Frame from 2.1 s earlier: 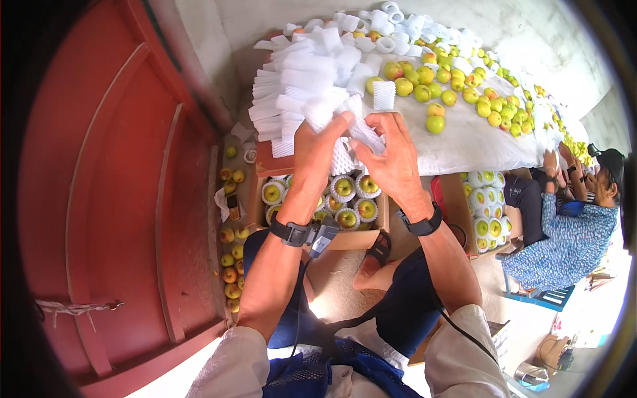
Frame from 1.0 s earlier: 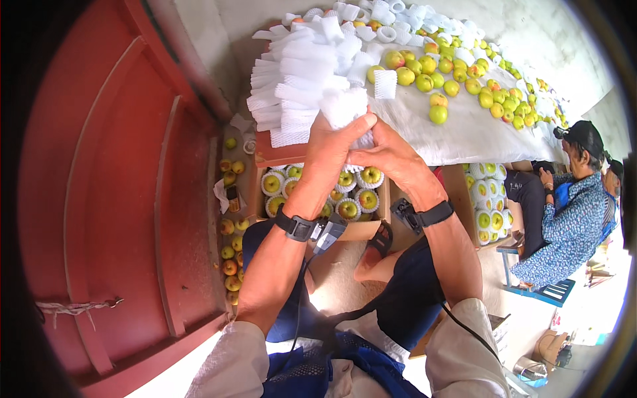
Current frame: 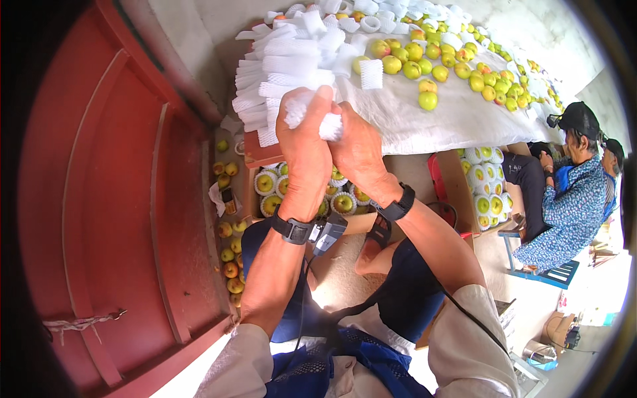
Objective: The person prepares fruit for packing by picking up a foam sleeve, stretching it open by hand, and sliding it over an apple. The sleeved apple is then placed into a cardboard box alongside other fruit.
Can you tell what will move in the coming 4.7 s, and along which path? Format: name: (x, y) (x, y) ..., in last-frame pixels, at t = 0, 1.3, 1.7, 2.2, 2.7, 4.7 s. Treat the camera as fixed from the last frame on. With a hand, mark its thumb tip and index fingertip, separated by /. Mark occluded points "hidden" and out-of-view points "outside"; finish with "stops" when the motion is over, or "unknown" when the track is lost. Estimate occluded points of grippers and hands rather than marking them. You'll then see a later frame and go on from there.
bunch of white foam sleeves: (317, 117) (343, 142) (339, 143) (312, 146) (305, 138) (335, 59)
left hand: (324, 92)/(316, 94) (311, 85)/(321, 122) (306, 86)/(316, 121) (280, 88)/(283, 122) (275, 86)/(280, 117) (263, 87)/(275, 83)
right hand: (324, 131)/(332, 116) (332, 151)/(337, 143) (328, 150)/(335, 141) (314, 151)/(315, 141) (314, 151)/(317, 136) (385, 84)/(394, 81)

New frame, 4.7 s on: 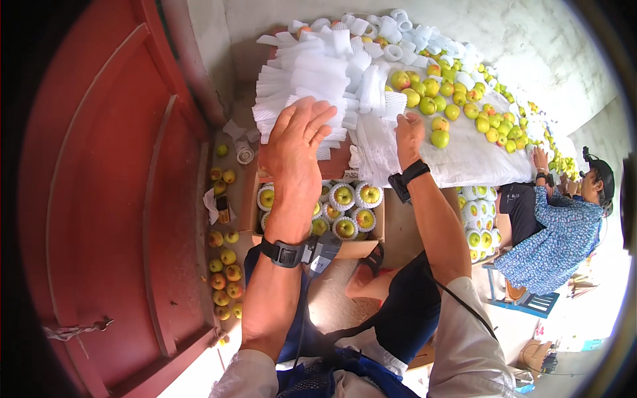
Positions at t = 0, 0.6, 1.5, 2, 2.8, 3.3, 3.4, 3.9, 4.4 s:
white foam net sleeve: (395, 104) (409, 101) (370, 120) (367, 129) (362, 134) (370, 146) (371, 145) (363, 140) (372, 136)
left hand: (302, 103)/(310, 101) (307, 105)/(316, 102) (355, 118)/(356, 118) (338, 116)/(348, 116) (337, 117)/(350, 119) (338, 116)/(352, 113) (343, 117)/(359, 114) (339, 118)/(340, 115) (347, 118)/(344, 114)
right hand: (398, 115)/(406, 113) (411, 109)/(413, 111) (392, 132)/(381, 128) (398, 140)/(377, 134) (381, 144)/(374, 131) (396, 134)/(376, 121) (397, 141)/(382, 127) (367, 157)/(382, 130) (401, 142)/(395, 133)

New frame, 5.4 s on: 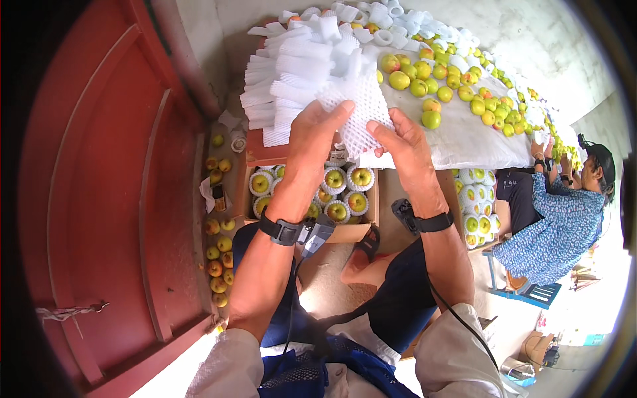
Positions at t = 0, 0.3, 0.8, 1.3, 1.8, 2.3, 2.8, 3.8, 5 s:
white foam net sleeve: (360, 115) (364, 110) (360, 123) (353, 122) (352, 133) (343, 125) (328, 125) (323, 131) (338, 115)
left hand: (348, 104)/(348, 102) (355, 113)/(346, 121) (340, 101)/(341, 125) (349, 106)/(345, 109) (357, 111)/(367, 117) (354, 104)/(363, 115) (335, 94)/(347, 125) (291, 86)/(306, 100) (313, 85)/(327, 81)
right hand: (371, 127)/(368, 120) (377, 127)/(390, 114) (373, 137)/(371, 113) (368, 129)/(369, 112) (352, 151)/(340, 147) (335, 153)/(342, 154) (332, 152)/(340, 152) (330, 159)/(349, 138) (386, 128)/(377, 130)

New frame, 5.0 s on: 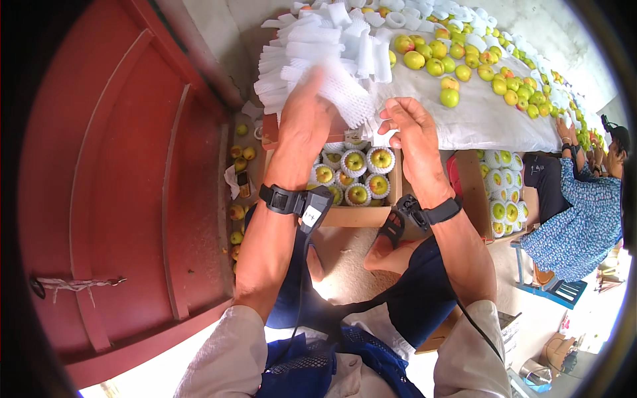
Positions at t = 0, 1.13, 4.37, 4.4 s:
white foam net sleeve: (344, 95) (374, 105) (362, 87) (362, 86)
left hand: (315, 66)/(332, 63) (352, 72)/(364, 75) (339, 68)/(360, 66) (340, 70)/(360, 68)
right hand: (393, 103)/(385, 107) (304, 337)/(291, 300) (382, 96)/(375, 95) (382, 95)/(376, 95)

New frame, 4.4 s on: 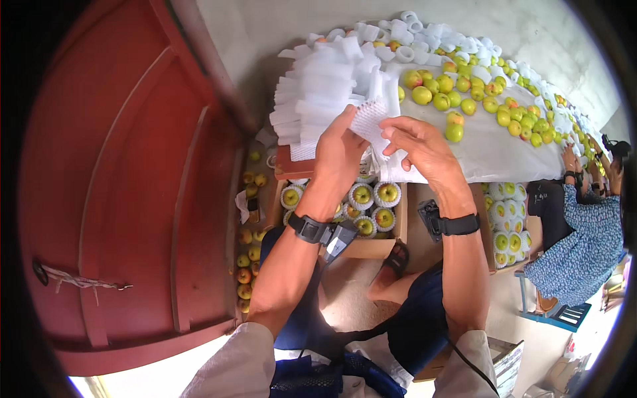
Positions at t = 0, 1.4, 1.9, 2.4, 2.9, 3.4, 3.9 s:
white foam net sleeve: (370, 122) (387, 127) (386, 133) (385, 134) (385, 132) (405, 123) (401, 125)
left hand: (350, 107)/(369, 105) (378, 129)/(376, 119) (379, 126)/(381, 124) (377, 129)/(377, 122) (376, 132)/(373, 129) (375, 116)/(377, 124) (370, 115)/(384, 123)
right hand: (388, 131)/(383, 131) (400, 130)/(399, 124) (395, 128)/(394, 123) (397, 125)/(395, 121) (398, 131)/(402, 125) (419, 123)/(421, 115) (403, 125)/(388, 119)

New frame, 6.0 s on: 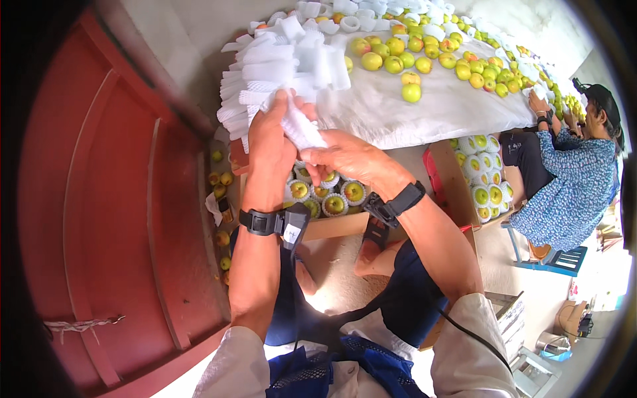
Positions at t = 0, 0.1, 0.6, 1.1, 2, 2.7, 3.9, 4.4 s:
white foam net sleeve: (302, 125) (301, 125) (302, 127) (287, 119) (281, 109) (296, 90) (287, 90) (286, 95)
left hand: (280, 92)/(293, 94) (281, 91)/(293, 95) (280, 89)/(293, 91) (257, 89)/(267, 88) (270, 110)/(273, 85) (298, 99)/(303, 80) (306, 89)/(315, 85) (300, 88)/(314, 94)
right hand: (303, 152)/(306, 160) (301, 153)/(305, 164) (307, 148)/(309, 156) (352, 104)/(343, 106) (312, 124)/(315, 134) (331, 98)/(327, 109) (321, 111)/(313, 119) (398, 92)/(415, 78)

